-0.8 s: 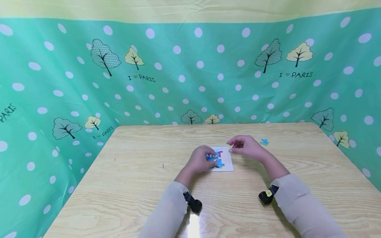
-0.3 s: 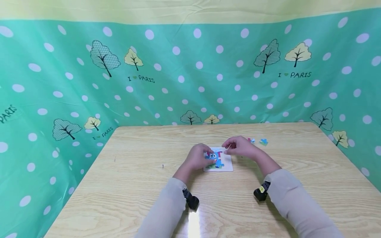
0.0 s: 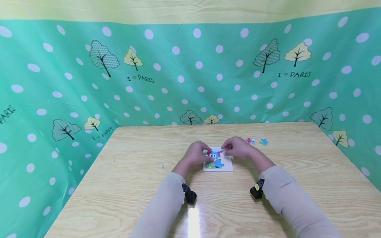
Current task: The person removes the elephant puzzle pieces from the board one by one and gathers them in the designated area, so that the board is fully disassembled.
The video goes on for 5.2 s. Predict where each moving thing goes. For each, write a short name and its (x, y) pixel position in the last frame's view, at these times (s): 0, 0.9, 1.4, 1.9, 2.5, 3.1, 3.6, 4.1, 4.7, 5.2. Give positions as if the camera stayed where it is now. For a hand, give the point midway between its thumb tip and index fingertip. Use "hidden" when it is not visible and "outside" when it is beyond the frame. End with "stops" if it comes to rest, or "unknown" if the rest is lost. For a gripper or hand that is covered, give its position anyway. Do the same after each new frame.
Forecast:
white, blue and red puzzle piece (elephant head top): (217, 150) (217, 150) (217, 150) (217, 150) (217, 150) (216, 150) (216, 149) (217, 150) (225, 147) (233, 147)
right hand: (222, 153) (221, 154) (221, 153) (220, 152) (220, 151) (219, 151) (219, 151) (221, 150) (229, 148) (238, 148)

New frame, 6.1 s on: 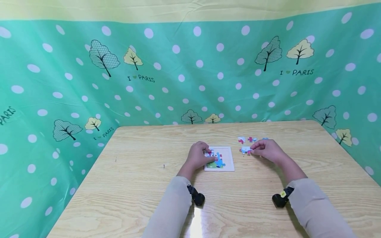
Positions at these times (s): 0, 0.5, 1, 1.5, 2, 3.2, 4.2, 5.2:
right hand: (250, 151) (249, 152) (249, 151) (247, 147) (238, 147) (223, 157) (218, 156) (218, 156)

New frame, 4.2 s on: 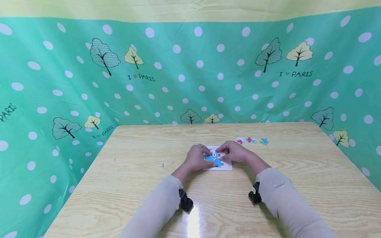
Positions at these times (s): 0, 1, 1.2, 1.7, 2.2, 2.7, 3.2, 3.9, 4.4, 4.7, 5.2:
blue puzzle piece with elephant eye: (217, 157) (216, 155) (216, 155) (215, 155) (218, 154) (225, 151) (233, 151) (245, 151) (254, 151) (256, 151) (259, 152)
right hand: (217, 156) (217, 156) (217, 155) (217, 153) (219, 152) (226, 150) (234, 149) (248, 150) (256, 150) (258, 150) (260, 151)

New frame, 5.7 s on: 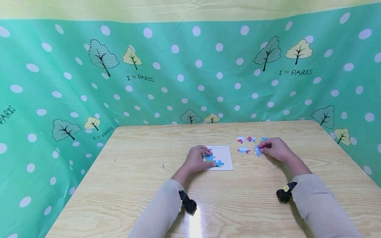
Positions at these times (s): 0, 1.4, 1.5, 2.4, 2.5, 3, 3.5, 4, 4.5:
right hand: (259, 150) (245, 153) (244, 153) (222, 163) stops

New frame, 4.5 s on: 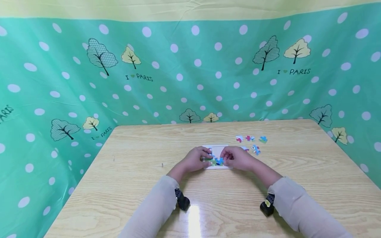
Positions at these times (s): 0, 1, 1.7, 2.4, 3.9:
blue and green puzzle piece (elephant legs): (218, 161) (227, 157) (243, 150) (259, 148) (270, 146)
right hand: (221, 162) (230, 156) (245, 150) (264, 147) (274, 145)

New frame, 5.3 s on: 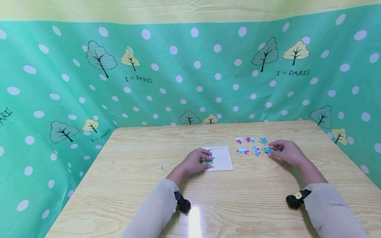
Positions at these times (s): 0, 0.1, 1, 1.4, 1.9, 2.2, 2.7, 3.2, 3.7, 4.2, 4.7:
right hand: (268, 150) (267, 149) (260, 145) (253, 145) (244, 147) (238, 149) (227, 152) (220, 156) (216, 157) (214, 158) (212, 158)

